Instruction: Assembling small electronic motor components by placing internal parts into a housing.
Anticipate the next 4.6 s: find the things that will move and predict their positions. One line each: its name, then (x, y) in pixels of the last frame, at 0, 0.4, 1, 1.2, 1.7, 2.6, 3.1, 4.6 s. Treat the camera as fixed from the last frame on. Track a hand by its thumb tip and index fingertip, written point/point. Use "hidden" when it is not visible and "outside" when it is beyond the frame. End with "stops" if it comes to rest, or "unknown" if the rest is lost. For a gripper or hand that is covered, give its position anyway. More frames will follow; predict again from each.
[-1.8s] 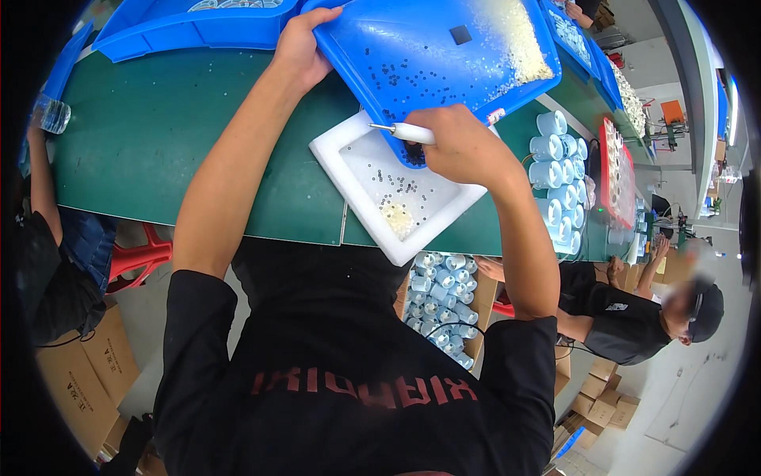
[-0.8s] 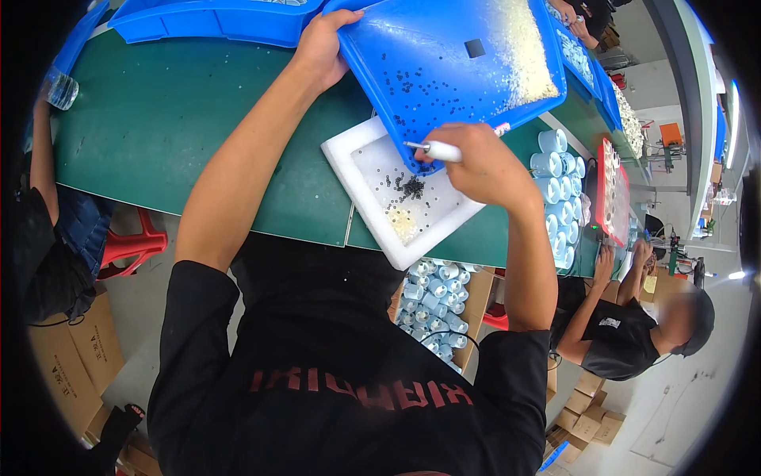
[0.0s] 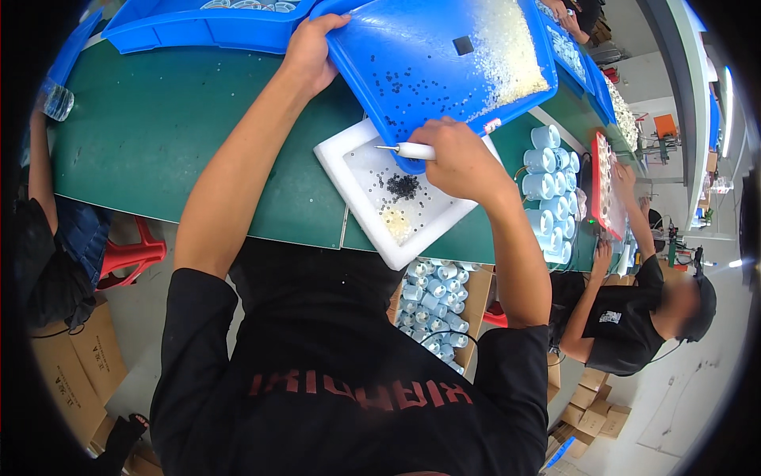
white-handled pick tool: (414, 150) (431, 147) (410, 153) (428, 154) (442, 157) (437, 158) (407, 140) (406, 145)
left hand: (348, 13)/(353, 9) (346, 14)/(354, 12) (345, 15)/(351, 12) (343, 17)/(349, 13) (329, 23)/(351, 9) (347, 24)/(354, 19) stops
right hand: (439, 155)/(417, 150) (451, 154)/(423, 146) (439, 155)/(417, 152) (448, 161)/(425, 160) (454, 165)/(426, 160) (450, 163)/(425, 154) (426, 142)/(394, 125) (427, 156)/(407, 150)

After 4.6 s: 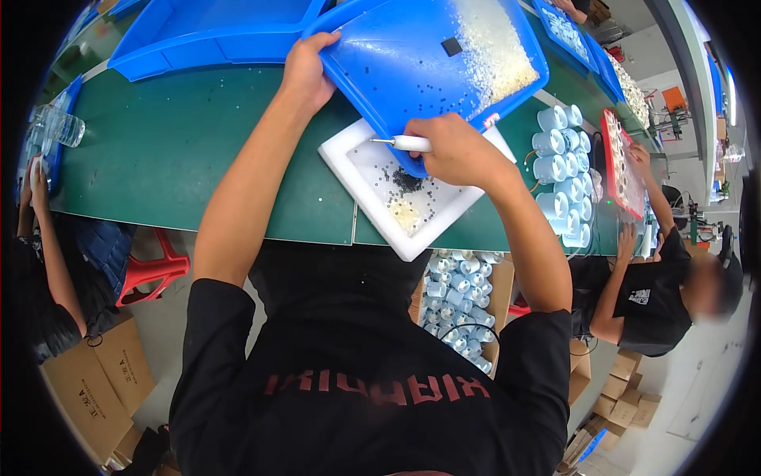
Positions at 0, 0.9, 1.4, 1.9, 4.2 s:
shallow blue parts tray: (428, 65) (433, 64) (459, 58) (424, 40) (140, 153)
white-handled pick tool: (409, 143) (448, 151) (492, 184) (491, 188) (475, 211)
white foam tray: (407, 184) (407, 184) (407, 184) (406, 175) (415, 151)
left hand: (336, 33)/(343, 27) (339, 31)/(348, 24) (371, 34)/(378, 22) (313, 17)/(332, 12) (75, 179)/(67, 184)
right hand: (431, 151)/(411, 147) (464, 157)/(437, 148) (496, 181)/(478, 162) (479, 169)/(478, 159) (459, 199)/(482, 190)

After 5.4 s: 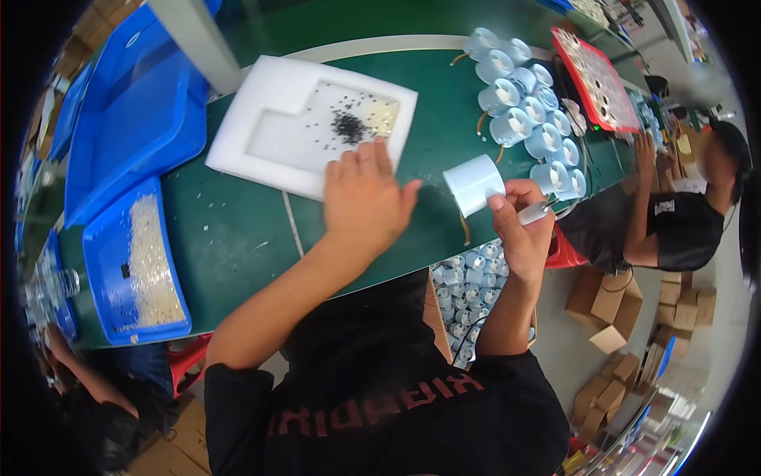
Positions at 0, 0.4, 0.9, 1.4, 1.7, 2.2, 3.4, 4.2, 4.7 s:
white-handled pick tool: (534, 213) (527, 227) (393, 205) (380, 53) (392, 82) (397, 102) (371, 88) (348, 75) (332, 67)
white foam tray: (314, 129) (309, 150) (298, 177) stops
light blue motor housing with wires: (474, 186) (449, 231) (333, 261) (264, 164) (246, 161) (257, 163) (250, 153) hidden hidden
left hand: (401, 183)/(379, 142) (330, 211)/(330, 169) (298, 251)/(297, 201) (246, 156)/(258, 128) (224, 162)/(243, 131) (235, 166)/(243, 136) (219, 162)/(234, 133) (442, 106)/(454, 108) (283, 117)/(299, 107)
right hand: (494, 196)/(501, 191) (481, 229)/(481, 225) (360, 228)/(366, 243) (384, 66)/(372, 49) (377, 80)/(374, 90) (365, 100)/(385, 111) (341, 110)/(359, 101) (330, 65)/(327, 80) (307, 107)/(325, 109)

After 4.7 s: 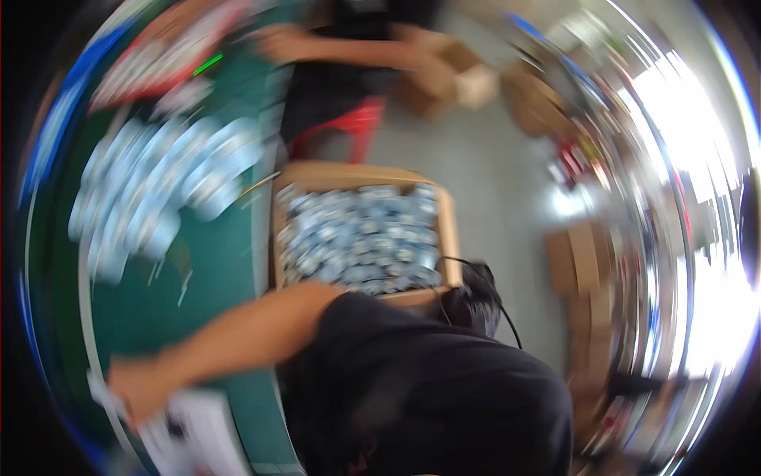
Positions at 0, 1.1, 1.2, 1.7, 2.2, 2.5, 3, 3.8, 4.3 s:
white-handled pick tool: (105, 395) (121, 380) (121, 381) (119, 377) (122, 385) (114, 381) (127, 394) (124, 396) (161, 445)
left hand: (147, 435)/(139, 410) outside/(175, 475) outside/(175, 475) outside outside outside outside/(173, 475) outside outside/(172, 472)
right hand: (138, 426)/(137, 406) (135, 405)/(136, 391) (135, 405)/(136, 390) (134, 403)/(136, 384) (140, 409)/(138, 391) (130, 406)/(135, 391) (148, 421)/(147, 404) (144, 424)/(144, 408) (176, 458)/(154, 445)

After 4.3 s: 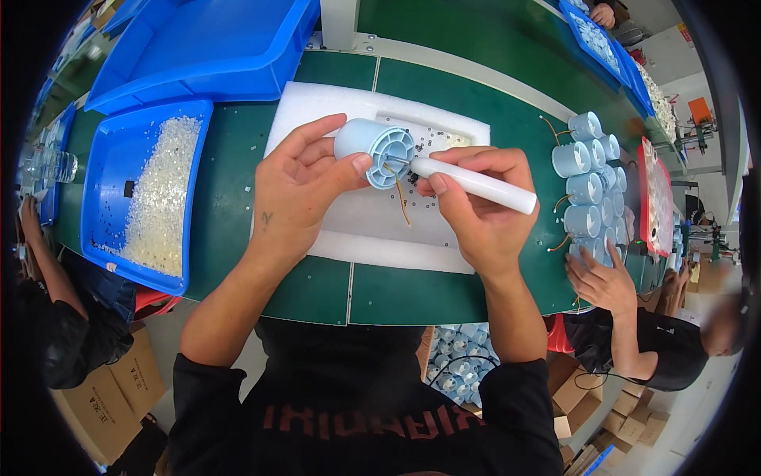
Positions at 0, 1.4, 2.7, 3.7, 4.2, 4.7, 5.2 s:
white-handled pick tool: (471, 183) (400, 206) (441, 202) (506, 143) (528, 207) (521, 201) (524, 193)
light blue motor housing with wires: (375, 152) (354, 155) (349, 162) (328, 143) (324, 145) (329, 148) (331, 145)
left hand: (364, 159)/(347, 121) (357, 195)/(317, 129) (327, 163)/(311, 122) (272, 131)/(303, 108) (261, 137)/(297, 110) stops
right hand: (434, 183)/(463, 164) (405, 230)/(422, 189) (411, 204)/(420, 166) (550, 200)/(475, 117) (482, 183)/(495, 204) (471, 182)/(489, 206) (484, 178)/(497, 203)

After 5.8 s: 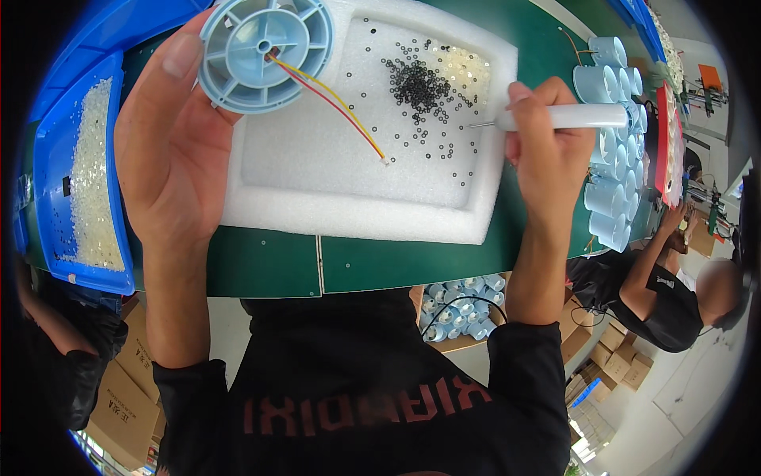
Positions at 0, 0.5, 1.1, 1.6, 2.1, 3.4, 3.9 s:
white-handled pick tool: (559, 117) (555, 121) (538, 131) (567, 142) (503, 175) (574, 118) (614, 116)
light blue motor housing with wires: (264, 50) (263, 50) (266, 46) (317, 68) (350, 85) (297, 68) outside
left hand: (156, 80)/(214, 16) (154, 79)/(208, 20) (158, 68)/(216, 11) (287, 76)/(266, 29) (349, 95)/(307, 44) (226, 47)/(267, 19) outside
right hand: (512, 91)/(522, 125) (505, 91)/(516, 124) (477, 103)/(500, 131) (530, 121)/(527, 120) (479, 169)/(500, 142) (567, 135)/(596, 124) (610, 121)/(624, 124)

